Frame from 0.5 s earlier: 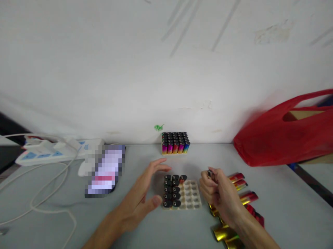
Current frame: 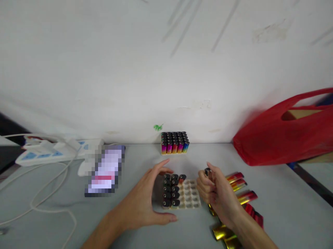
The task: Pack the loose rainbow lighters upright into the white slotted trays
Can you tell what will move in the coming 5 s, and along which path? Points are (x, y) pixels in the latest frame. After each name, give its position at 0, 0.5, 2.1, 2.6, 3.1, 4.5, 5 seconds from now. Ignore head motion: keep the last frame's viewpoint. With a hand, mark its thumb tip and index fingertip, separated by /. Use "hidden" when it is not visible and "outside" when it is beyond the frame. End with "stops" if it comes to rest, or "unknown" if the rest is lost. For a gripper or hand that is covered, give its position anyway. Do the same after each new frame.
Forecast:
gold gradient lighter: (208, 173) (207, 171) (180, 183) stops
red and gold lighter: (235, 178) (235, 178) (235, 178) (235, 178) (223, 165) hidden hidden
left hand: (173, 220)/(169, 162) (168, 211)/(170, 163) stops
right hand: (204, 164)/(212, 186) (204, 163)/(208, 184) (207, 167)/(204, 167) unknown

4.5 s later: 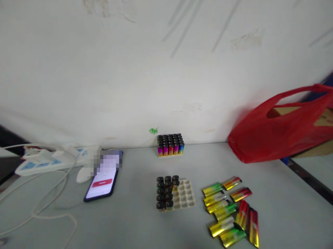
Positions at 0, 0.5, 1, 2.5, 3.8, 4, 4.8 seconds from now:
red and gold lighter: hidden hidden (209, 163) (197, 173) (178, 192) stops

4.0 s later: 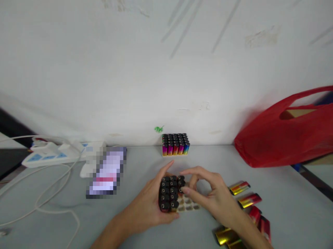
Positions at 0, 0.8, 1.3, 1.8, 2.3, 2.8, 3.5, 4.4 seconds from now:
red and gold lighter: (239, 187) (237, 188) (230, 165) (198, 170) (205, 175) (208, 182) (206, 184) (199, 185)
right hand: (182, 190)/(179, 176) (242, 186)/(239, 181) (232, 167)/(233, 166) (198, 160)/(192, 163) (208, 162)/(208, 189) (205, 170)/(211, 196) (204, 172)/(211, 199) (200, 179)/(195, 187)

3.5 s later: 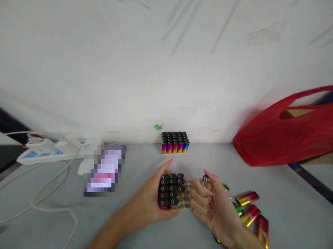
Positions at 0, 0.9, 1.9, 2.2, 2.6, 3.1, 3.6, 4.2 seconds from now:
red and gold lighter: (205, 182) (198, 183) (184, 194) stops
green and gold lighter: (225, 187) (225, 187) (225, 187) (225, 187) (225, 187) (210, 180) (198, 176) hidden
right hand: (204, 170)/(210, 197) (199, 177)/(195, 185) (183, 198)/(183, 189) (203, 178)/(199, 176) (218, 179)/(226, 184) (209, 176)/(215, 174) (202, 180)/(199, 169) unknown

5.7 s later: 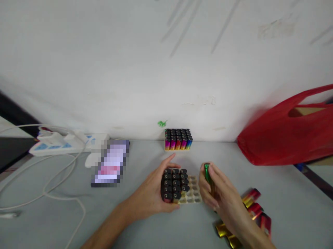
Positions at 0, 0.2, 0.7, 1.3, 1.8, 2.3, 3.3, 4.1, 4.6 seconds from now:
green and gold lighter: (209, 176) (200, 181) (193, 177) (190, 174) stops
silver and gold lighter: hidden hidden hidden hidden (219, 198) (212, 175) (220, 175) (221, 174) (211, 177)
right hand: (209, 165)/(202, 177) (200, 174)/(193, 176) (194, 178)/(188, 171) (199, 178)/(192, 161) (217, 194)/(219, 188) (207, 175)/(213, 178) (215, 167)/(225, 190) (216, 167)/(225, 189) (211, 167)/(206, 178)

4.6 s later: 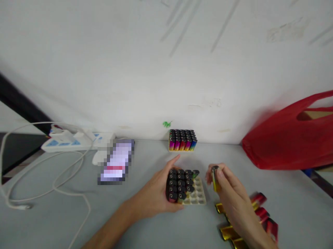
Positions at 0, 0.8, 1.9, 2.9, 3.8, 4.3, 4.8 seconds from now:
silver and gold lighter: (215, 178) (198, 183) (196, 178) stops
silver and gold lighter: (220, 207) hidden (226, 207) (222, 178) stops
right hand: (216, 169)/(210, 179) (199, 185)/(197, 182) (215, 203)/(215, 194) (211, 174)/(213, 176) (225, 164)/(217, 183) (219, 168)/(228, 192) (218, 166)/(225, 191)

